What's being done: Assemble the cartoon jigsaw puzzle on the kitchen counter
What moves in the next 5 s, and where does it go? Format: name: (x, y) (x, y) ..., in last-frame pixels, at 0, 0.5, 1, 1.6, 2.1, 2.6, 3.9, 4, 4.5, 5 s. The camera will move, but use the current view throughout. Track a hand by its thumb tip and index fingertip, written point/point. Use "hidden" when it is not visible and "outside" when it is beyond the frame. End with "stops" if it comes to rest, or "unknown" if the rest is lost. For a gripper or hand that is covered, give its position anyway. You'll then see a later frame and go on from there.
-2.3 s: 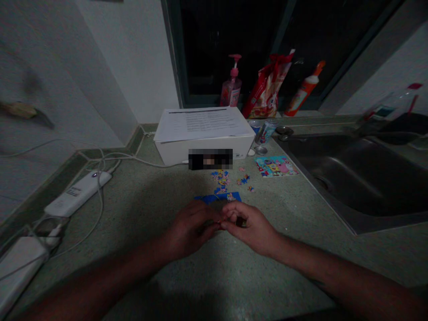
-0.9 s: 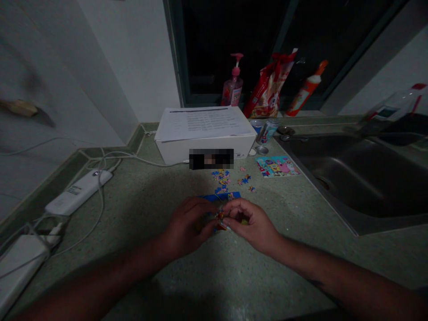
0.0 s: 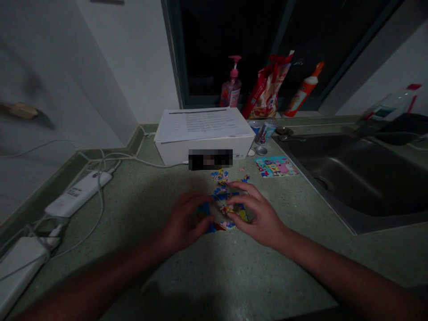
left hand: (209, 214)/(211, 200) (188, 186)/(189, 181) stops
right hand: (230, 211)/(226, 204) (241, 207)/(238, 201) (240, 211)/(236, 206) (240, 211)/(237, 207) (240, 210)/(236, 205) (250, 206)/(237, 210) (249, 208)/(234, 209) (249, 208)/(234, 209) (254, 196)/(244, 192) (264, 173)/(255, 169)

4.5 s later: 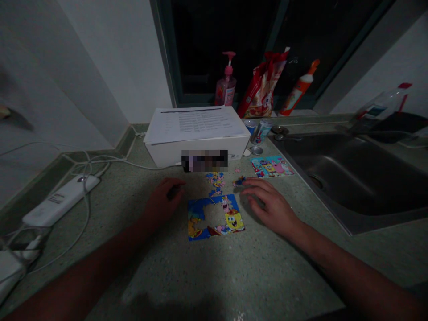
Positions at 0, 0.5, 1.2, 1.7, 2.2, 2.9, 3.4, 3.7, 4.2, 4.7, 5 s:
right hand: (249, 198)/(240, 195) (259, 174)/(250, 170) (251, 180)/(243, 177) (246, 180)/(243, 177) (246, 180)/(241, 177) (243, 174)/(233, 171) (243, 176)/(232, 173) (245, 176)/(233, 172) (246, 174)/(235, 170) stops

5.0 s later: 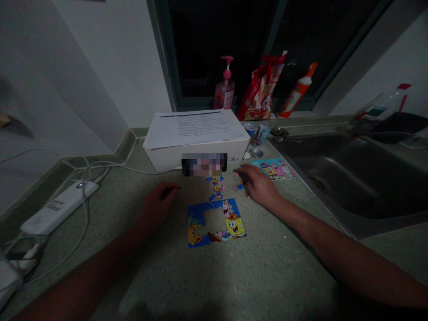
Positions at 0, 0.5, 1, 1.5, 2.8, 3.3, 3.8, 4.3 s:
right hand: (247, 178)/(235, 172) (246, 178)/(234, 173) (247, 179)/(234, 173) (247, 179)/(234, 173) (247, 184)/(238, 186) (249, 182)/(241, 181) (244, 190)/(240, 185) (243, 189)/(239, 186)

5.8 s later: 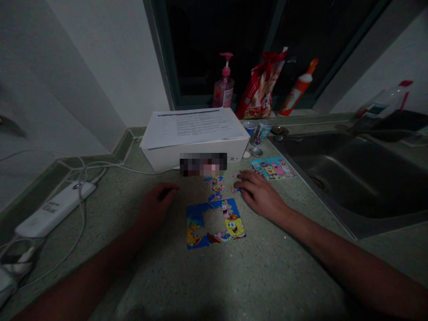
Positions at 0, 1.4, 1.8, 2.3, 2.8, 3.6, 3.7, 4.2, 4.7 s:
right hand: (243, 189)/(234, 188) (258, 189)/(252, 196) (256, 191)/(249, 198) (255, 193)/(249, 201) (257, 195)/(250, 203) (256, 194)/(249, 202) (256, 193)/(250, 202) (255, 193)/(246, 197) (254, 193)/(246, 200)

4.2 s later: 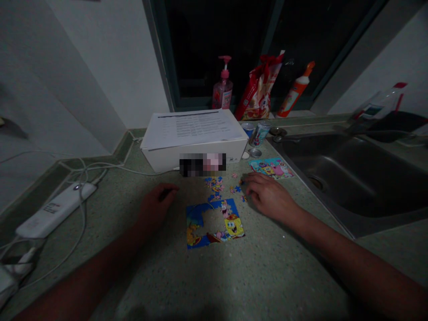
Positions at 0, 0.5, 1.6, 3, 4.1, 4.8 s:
right hand: (254, 193)/(245, 197) (253, 193)/(246, 200) (255, 188)/(248, 193) (239, 192)/(233, 191) stops

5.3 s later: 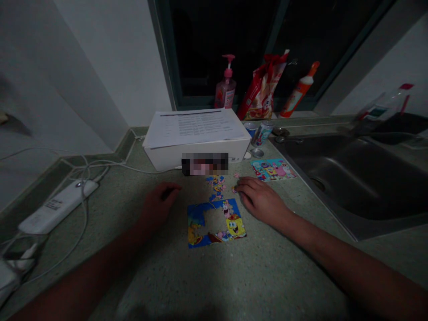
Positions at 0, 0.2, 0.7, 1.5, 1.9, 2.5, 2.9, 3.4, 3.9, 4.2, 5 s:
blue cartoon puzzle piece: (213, 197) (213, 197) (213, 197) (213, 197) (213, 195) (214, 195) (221, 190) (240, 187) stops
right hand: (242, 193)/(234, 192) (242, 193)/(234, 192) (237, 193)/(231, 191) (217, 194)/(213, 196) (217, 196)/(213, 196) (219, 197)/(215, 198) (229, 194)/(219, 191) (241, 188)/(236, 182) (243, 182)/(242, 181) (244, 182)/(244, 183) (244, 183)/(245, 186)

